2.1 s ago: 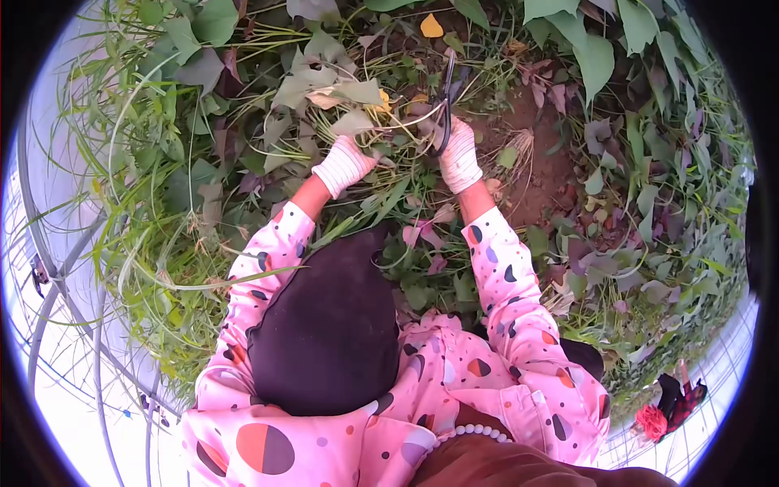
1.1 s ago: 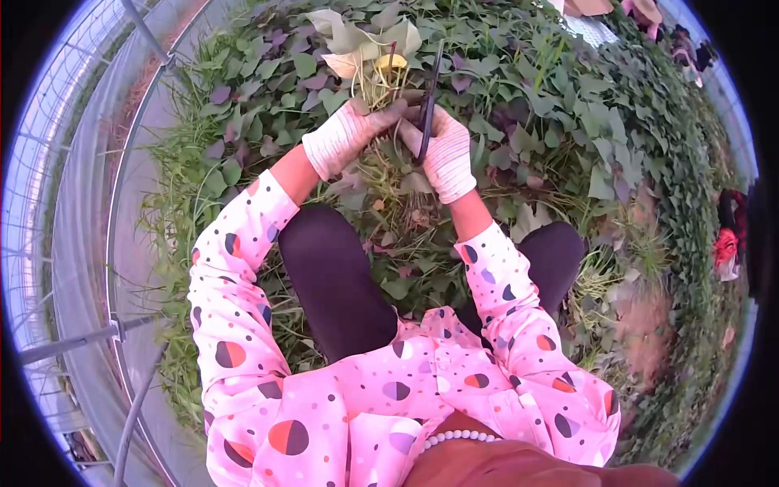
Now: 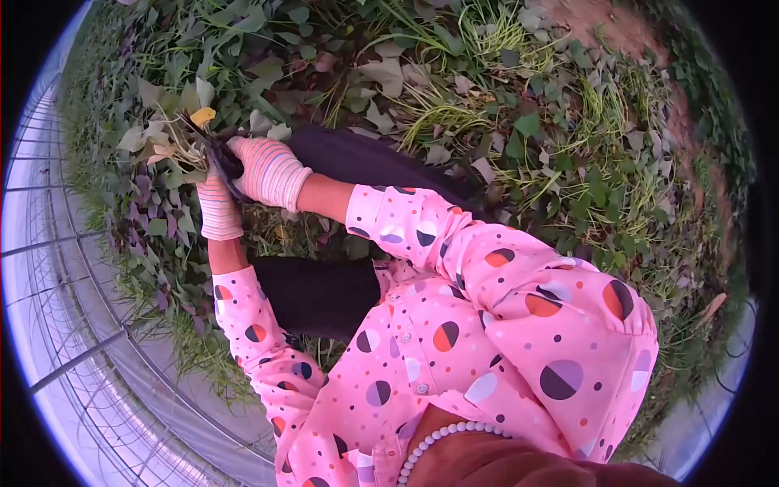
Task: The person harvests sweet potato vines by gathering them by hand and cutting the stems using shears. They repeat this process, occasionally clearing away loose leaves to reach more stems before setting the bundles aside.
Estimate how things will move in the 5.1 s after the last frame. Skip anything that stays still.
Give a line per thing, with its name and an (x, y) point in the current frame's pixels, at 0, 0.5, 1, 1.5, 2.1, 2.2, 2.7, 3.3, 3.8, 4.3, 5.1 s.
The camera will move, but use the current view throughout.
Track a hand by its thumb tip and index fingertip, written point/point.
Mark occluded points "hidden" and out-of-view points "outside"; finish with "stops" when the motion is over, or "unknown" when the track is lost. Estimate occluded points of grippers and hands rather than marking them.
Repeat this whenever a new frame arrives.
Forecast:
black shears: (214, 151) (417, 94) (320, 115) (474, 129) (464, 119) (464, 129) (449, 64) (296, 52) (196, 110) (193, 120) (535, 64)
large vine bundle with a yellow leaf: (180, 140) (362, 89) (243, 111) (166, 215) (180, 185) (179, 178) (231, 157) (262, 89) (195, 116) (211, 114) (466, 74)
left hand: (215, 150)/(226, 134) (295, 152)/(280, 118) (256, 159)/(247, 142) (170, 208)/(161, 208) (203, 179)/(195, 178) (208, 174)/(202, 174) (257, 160)/(243, 146) (244, 102)/(269, 78) (204, 136)/(223, 99) (273, 115)/(256, 99) (255, 127)/(275, 106)
right hand: (230, 174)/(240, 156) (373, 100)/(379, 94) (316, 150)/(313, 127) (481, 144)/(485, 131) (470, 135)/(473, 124) (468, 138)/(471, 127) (440, 82)/(420, 83) (278, 61)/(263, 76) (217, 158)/(202, 93) (222, 152)/(218, 93) (490, 69)/(520, 49)

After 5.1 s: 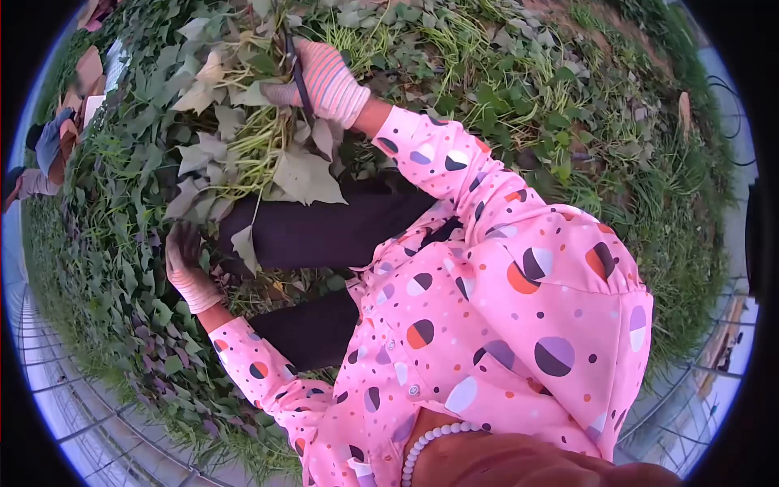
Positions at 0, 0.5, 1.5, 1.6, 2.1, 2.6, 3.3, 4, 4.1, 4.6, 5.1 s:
black shears: (293, 61) (614, 87) (455, 91) (455, 90) (502, 112) (500, 101) (476, 121) (471, 131) (472, 133) (451, 134) (465, 120)
large vine bundle with a yellow leaf: (256, 110) (645, 139) hidden hidden hidden hidden hidden hidden hidden hidden hidden
small bundle of vine cuttings: hidden hidden hidden hidden hidden (439, 125) (442, 156) (437, 162) (436, 161) (433, 159) (445, 145)
left hand: (167, 242)/(178, 223) (202, 236)/(206, 229) (205, 234)/(203, 231) (202, 209)/(197, 206) (427, 164)/(427, 153) (432, 143)/(429, 130) (435, 173)/(434, 166) (428, 177)/(423, 176) (428, 176)/(422, 175) (430, 179)/(422, 179) (449, 155)/(440, 144)
right hand: (262, 93)/(281, 62) (602, 93)/(606, 77) (455, 98)/(458, 88) (454, 100)/(457, 92) (488, 120)/(487, 115) (485, 103)/(487, 102) (461, 126)/(466, 131) (463, 137)/(471, 144) (464, 139)/(472, 146) (449, 135)/(460, 135) (449, 135)/(452, 139)

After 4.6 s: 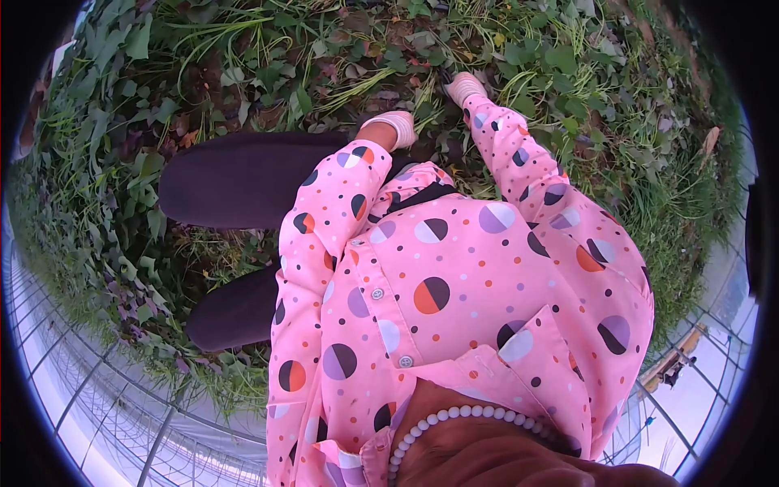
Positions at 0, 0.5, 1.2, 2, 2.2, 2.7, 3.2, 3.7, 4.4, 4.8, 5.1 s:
black shears: (446, 83) (467, 80) (463, 87) (462, 69) (436, 60) (404, 37) (478, 91) (488, 93) (480, 88) (463, 86) (451, 65)
small bundle of vine cuttings: (420, 112) (436, 103) (408, 94) (408, 92) (398, 90) (384, 62) (143, 153) (172, 120) (174, 117) (179, 111) (182, 113)
left hand: (413, 136)/(404, 132) (440, 119)/(432, 102) (391, 115)/(380, 112) (392, 110)/(382, 108) (385, 104)/(375, 104) (389, 68)/(385, 58) (134, 139)/(138, 126) (166, 108)/(178, 96) (172, 104)/(185, 92) (180, 99)/(190, 88) (182, 98)/(192, 90)
right hand: (443, 85)/(456, 85) (444, 95)/(446, 97) (449, 76)/(456, 106) (445, 76)/(449, 77) (420, 62)/(432, 68) (394, 53)/(392, 53) (465, 91)/(465, 89) (471, 93)/(474, 103) (463, 86)/(469, 96) (451, 73)/(451, 82) (438, 64)/(442, 71)

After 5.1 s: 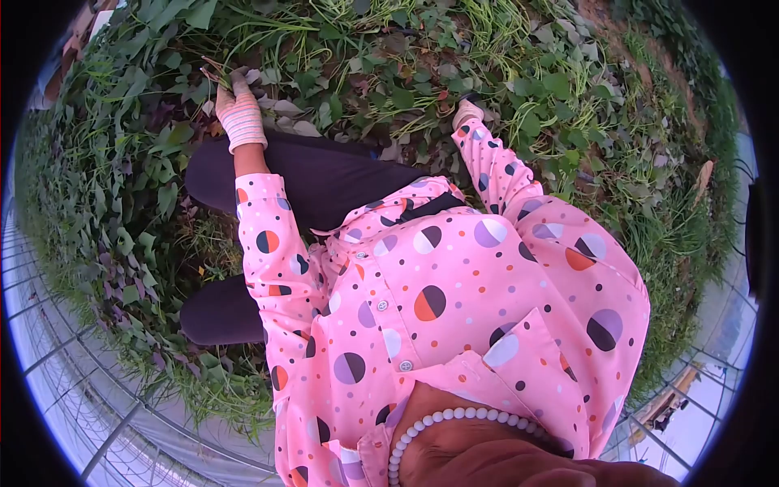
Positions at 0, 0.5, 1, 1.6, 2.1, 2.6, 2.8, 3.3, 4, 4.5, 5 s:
black shears: (467, 100) (374, 69) (396, 70) (467, 73) (465, 79) (468, 85) (459, 70) (442, 49) (355, 43) (348, 18) (260, 24)
small bundle of vine cuttings: (231, 85) (319, 80) (222, 107) (225, 94) (236, 85) (238, 87) (240, 84) (254, 68) (285, 70) (263, 56) (261, 68)
left hand: (237, 69)/(245, 67) (328, 72)/(335, 68) (210, 88)/(222, 86) (238, 77)/(235, 78) (252, 76)/(253, 72) (254, 75)/(253, 72) (259, 83)/(255, 69) (266, 63)/(266, 54) (310, 64)/(317, 39) (280, 65)/(287, 56) (278, 76)/(289, 63)
right hand: (456, 97)/(458, 104) (350, 92)/(353, 81) (389, 82)/(393, 75) (461, 62)/(452, 80) (456, 62)/(446, 76) (457, 79)/(463, 85) (454, 59)/(448, 61) (433, 44)/(439, 49) (346, 65)/(350, 61) (331, 45)/(328, 40) (260, 55)/(260, 30)

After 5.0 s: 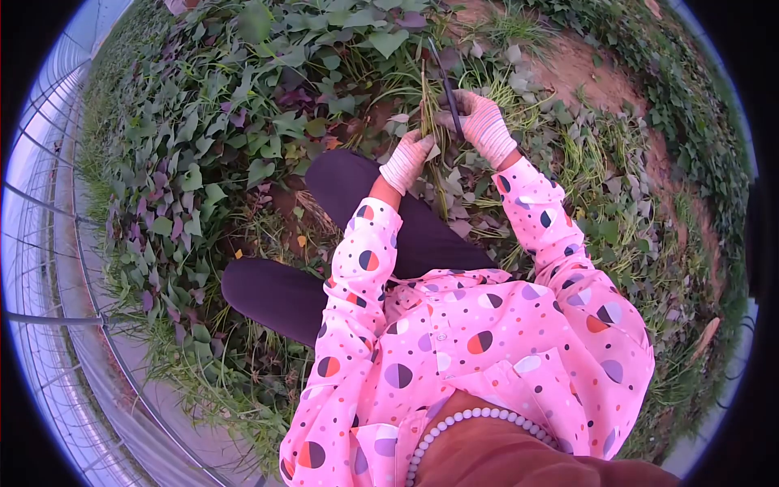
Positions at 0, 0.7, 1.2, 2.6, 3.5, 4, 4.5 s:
black shears: (448, 93) (451, 113) (447, 113) (548, 218) (537, 233) (534, 242) (537, 232)
small bundle of vine cuttings: (428, 122) (417, 125) (423, 128) (333, 128) (196, 206) (205, 209) (208, 203)
left hand: (435, 134)/(443, 130) (428, 121)/(430, 122) (431, 123)/(437, 116) (318, 101)/(321, 101) (186, 172)/(187, 173) (194, 180)/(197, 176) (201, 174)/(201, 172)
right hand: (439, 113)/(443, 96) (442, 133)/(447, 122) (437, 135)/(437, 124) (534, 219)/(534, 214) (529, 223)/(527, 241) (525, 235)/(527, 253) (529, 220)/(523, 241)

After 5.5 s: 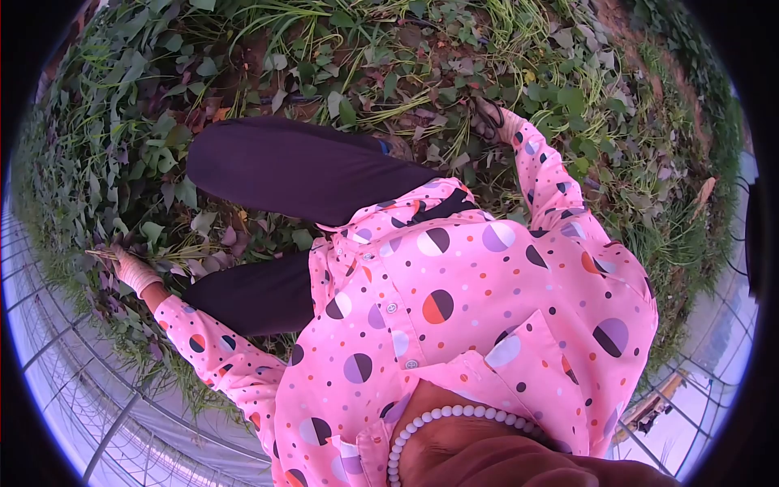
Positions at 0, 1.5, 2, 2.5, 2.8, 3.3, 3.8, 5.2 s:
black shears: (486, 113) (466, 111) (452, 75) (427, 30) (212, 54) (226, 92) (379, 7) (281, 85)
small bundle of vine cuttings: (131, 256) (131, 253) (133, 247) (129, 220) (146, 176) (113, 294) (131, 323) (282, 139)
left hand: (112, 240)/(119, 233) (114, 237)/(122, 228) (114, 230)/(124, 222) (120, 203)/(131, 191) (163, 167)/(152, 155) (95, 295)/(94, 293) (123, 320)/(120, 322) (284, 128)/(281, 130)
right hand: (470, 105)/(469, 123) (450, 99)/(456, 123) (437, 73)/(440, 75) (396, 40)/(398, 41) (191, 106)/(197, 89) (214, 114)/(218, 106) (361, 12)/(363, 20) (268, 95)/(298, 91)

